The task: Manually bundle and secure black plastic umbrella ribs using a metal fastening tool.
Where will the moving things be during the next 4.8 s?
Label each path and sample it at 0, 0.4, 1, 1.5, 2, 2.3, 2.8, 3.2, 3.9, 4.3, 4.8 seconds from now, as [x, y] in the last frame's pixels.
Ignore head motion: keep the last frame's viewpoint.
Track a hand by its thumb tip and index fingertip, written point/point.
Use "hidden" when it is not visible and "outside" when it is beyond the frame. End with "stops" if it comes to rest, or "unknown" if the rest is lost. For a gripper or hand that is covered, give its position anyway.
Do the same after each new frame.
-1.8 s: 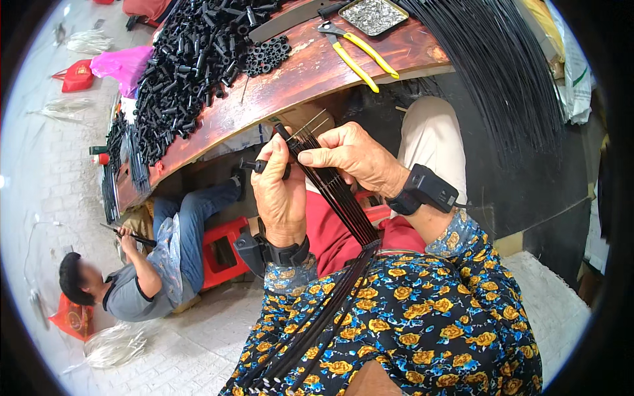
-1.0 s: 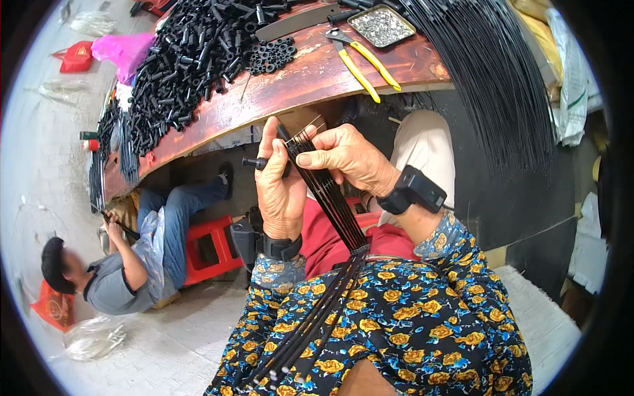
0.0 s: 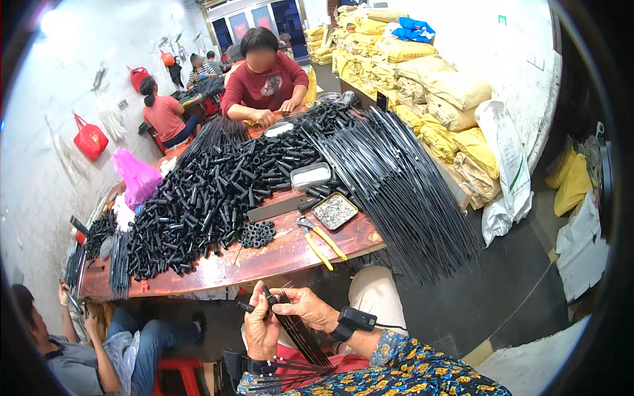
black plastic umbrella runner: [250, 309] [247, 309] [242, 313] [224, 281] [254, 261] [255, 273] [252, 264] [260, 270] [265, 279] stops
left hand: [264, 298]/[262, 283] [265, 307]/[261, 286] [253, 310]/[257, 298] [224, 281]/[228, 274] [258, 265]/[259, 255] [258, 275]/[260, 267] [248, 261]/[258, 259] [255, 268]/[264, 263] [259, 277]/[269, 263] [256, 279]/[265, 263] [260, 281]/[269, 266]
right hand: [275, 307]/[264, 292] [275, 311]/[264, 297] [279, 305]/[270, 297] [278, 305]/[270, 299] [280, 304]/[274, 301] [278, 313]/[271, 309] [278, 306]/[275, 304] stops

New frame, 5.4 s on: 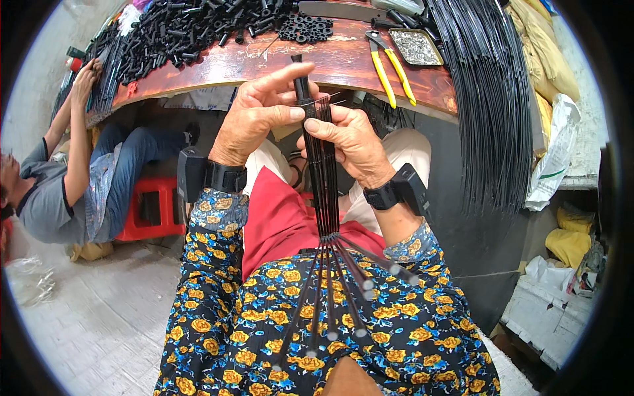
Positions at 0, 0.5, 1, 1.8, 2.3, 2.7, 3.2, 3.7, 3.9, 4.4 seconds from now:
bundle of black umbrella ribs: [325, 193] [324, 193] [326, 192] [324, 193] [330, 196] [325, 194] [327, 186] [340, 185] [324, 176] [292, 164]
black plastic umbrella runner: [301, 84] [298, 86] [294, 87] [287, 88] [288, 85] [289, 91] [299, 79] [308, 81] [302, 76] [261, 76]
left hand: [302, 115]/[310, 63] [296, 118]/[309, 78] [288, 128]/[292, 78] [282, 123]/[290, 72] [282, 126]/[281, 81] [282, 127]/[281, 79] [291, 112]/[290, 53] [279, 280]/[320, 139] [326, 189]/[328, 162] [274, 106]/[267, 95]
right hand: [311, 122]/[303, 119] [308, 125]/[301, 121] [308, 129]/[293, 115] [299, 129]/[287, 124] [301, 133]/[284, 129] [299, 133]/[287, 131] [308, 119]/[298, 119] [312, 117]/[300, 106] [306, 114]/[295, 101] [271, 115]/[262, 91]

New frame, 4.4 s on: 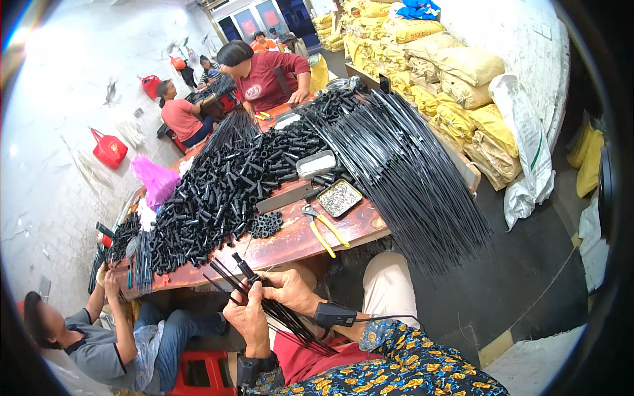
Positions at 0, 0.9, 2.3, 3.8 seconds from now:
bundle of black umbrella ribs: [282, 317] [277, 303] [276, 309] [258, 313]
black plastic umbrella runner: [245, 268] [247, 254] [249, 261] [227, 272]
left hand: [258, 285]/[253, 279] [257, 268]/[258, 266] [251, 273]/[255, 272] [227, 280]/[238, 281]
right hand: [258, 291]/[250, 277] [260, 281]/[258, 268] [265, 281]/[273, 293] [242, 289]/[251, 299]

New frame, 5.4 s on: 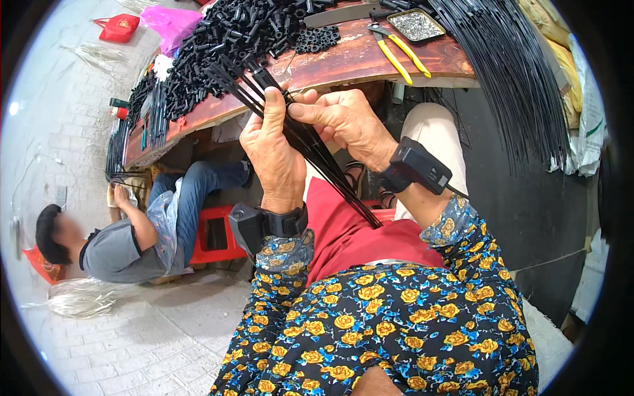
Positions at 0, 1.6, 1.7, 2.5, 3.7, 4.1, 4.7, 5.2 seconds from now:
black plastic umbrella runner: [266, 80] [275, 74] [275, 74] [276, 81] [279, 86] [277, 87] stops
left hand: [267, 91]/[288, 88] [265, 86]/[291, 81] [265, 86]/[291, 81] [260, 96]/[297, 86] [262, 105]/[305, 84] [260, 108]/[306, 84] [256, 112]/[311, 116] [259, 111]/[307, 100]
right hand: [297, 111]/[298, 112] [302, 103]/[301, 105] [301, 102]/[299, 102] [304, 114]/[308, 111] [312, 123]/[302, 98] [309, 106]/[319, 121] [315, 109]/[318, 99] [314, 104]/[318, 123]

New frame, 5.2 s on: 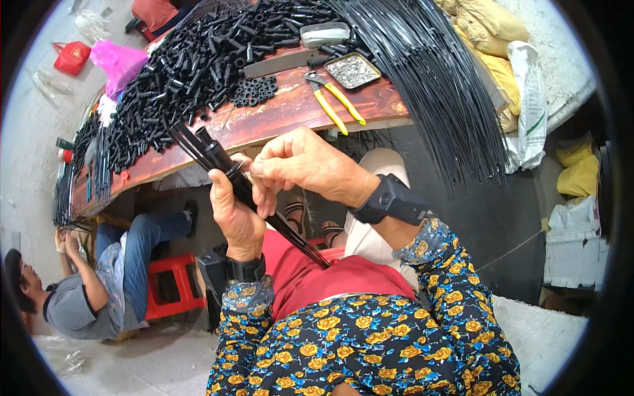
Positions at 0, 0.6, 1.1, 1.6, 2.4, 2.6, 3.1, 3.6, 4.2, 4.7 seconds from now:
bundle of black umbrella ribs: [253, 200] [246, 203] [251, 194] [256, 188] [260, 188] [267, 183] stops
black plastic umbrella runner: [218, 153] [211, 155] [215, 148] [226, 141] [238, 147] [250, 146] [255, 146] [257, 148] [250, 143] [248, 143]
yellow-handled pliers: [332, 99] [327, 104] [319, 155] [293, 159] [310, 162] [327, 187] [331, 187] [335, 185] [326, 173] [324, 179]
left hand: [205, 174]/[248, 160] [200, 172]/[242, 178] [193, 167]/[249, 160] [201, 156]/[267, 142] [272, 169]/[282, 152] [293, 180]/[291, 151] [295, 181]/[300, 154] [301, 184]/[302, 155] [212, 158]/[298, 156] [216, 158]/[295, 158]
right hand: [257, 168]/[261, 184] [329, 131]/[343, 112] [332, 172]/[321, 156] [319, 166]/[296, 127] [344, 177]/[336, 148] [342, 227]/[339, 218] [355, 225]/[355, 217] [367, 224]/[354, 198] [359, 192]/[338, 164] [353, 197]/[350, 178]

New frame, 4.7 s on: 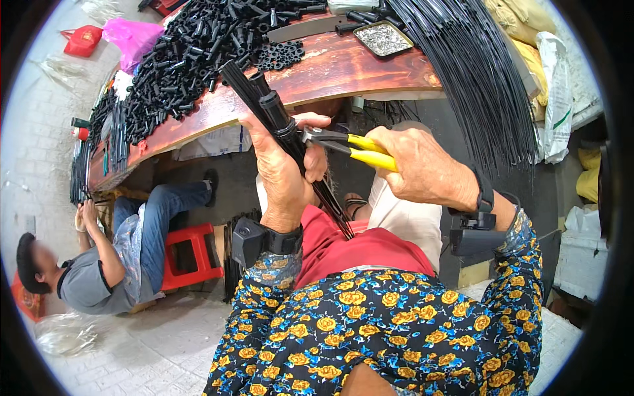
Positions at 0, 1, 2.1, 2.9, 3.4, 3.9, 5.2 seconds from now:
bundle of black umbrella ribs: [296, 151] [281, 159] [279, 159] [280, 157] [282, 154] [283, 154] [289, 166]
black plastic umbrella runner: [273, 106] [249, 111] [247, 116] [250, 112] [253, 109] [255, 111] [279, 133]
yellow-handled pliers: [355, 147] [327, 128] [320, 124] [324, 120] [327, 121] [338, 122] [370, 168]
left hand: [239, 121]/[324, 123] [217, 128]/[302, 113] [223, 140]/[288, 102] [224, 131]/[293, 98] [226, 127]/[297, 100] [228, 132]/[294, 98] [326, 168]/[328, 138]
right hand: [383, 168]/[381, 148] [363, 138]/[365, 128] [359, 135]/[334, 91] [364, 132]/[340, 84] [367, 130]/[345, 90] [373, 123]/[369, 98] [393, 211]/[378, 185]

